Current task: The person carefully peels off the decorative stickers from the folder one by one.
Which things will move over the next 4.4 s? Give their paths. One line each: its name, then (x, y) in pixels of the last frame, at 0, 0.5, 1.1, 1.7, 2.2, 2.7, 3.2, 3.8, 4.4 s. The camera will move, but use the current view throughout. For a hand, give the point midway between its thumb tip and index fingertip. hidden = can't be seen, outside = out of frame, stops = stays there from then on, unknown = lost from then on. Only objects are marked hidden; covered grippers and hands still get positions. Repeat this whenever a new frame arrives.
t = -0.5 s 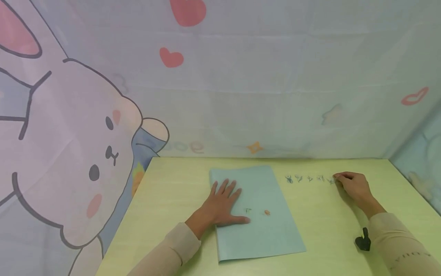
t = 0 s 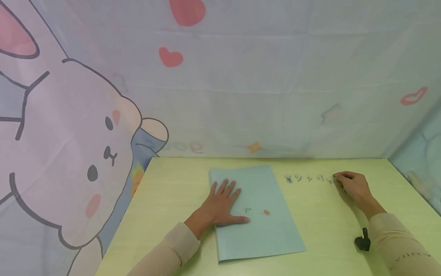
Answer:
right hand: (326, 172) (325, 172) (319, 170) (295, 170) (272, 180) (265, 195) (261, 206) (262, 209) (260, 206)

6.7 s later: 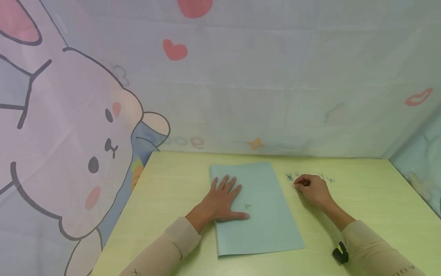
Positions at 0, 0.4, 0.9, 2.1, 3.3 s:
right hand: (288, 182) (289, 181) (291, 178) (253, 189) (245, 203)

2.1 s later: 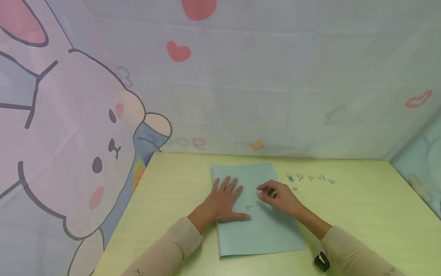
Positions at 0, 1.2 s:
right hand: (255, 190) (247, 204)

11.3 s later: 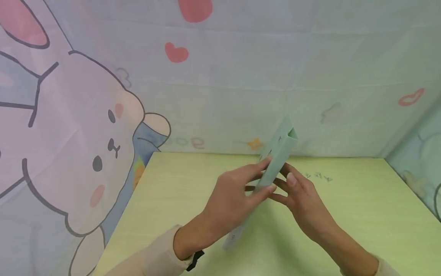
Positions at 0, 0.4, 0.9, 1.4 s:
light blue folder: (263, 180) (265, 173) (264, 189) (265, 198)
left hand: (268, 171) (273, 189) (277, 209) (261, 203)
right hand: (273, 163) (294, 163) (295, 183) (301, 198)

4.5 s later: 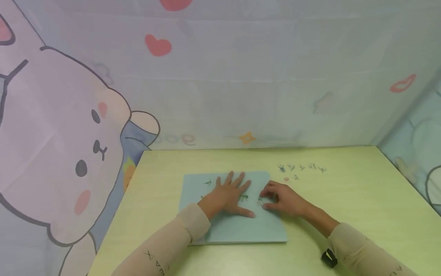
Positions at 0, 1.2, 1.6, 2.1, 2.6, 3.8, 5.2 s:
white flower sticker with long green leaves: (261, 200) (261, 195) (263, 196) (266, 190) (284, 170) (308, 176) (308, 179)
right hand: (257, 198) (257, 193) (258, 193) (262, 186) (281, 168) (304, 173) (308, 167)

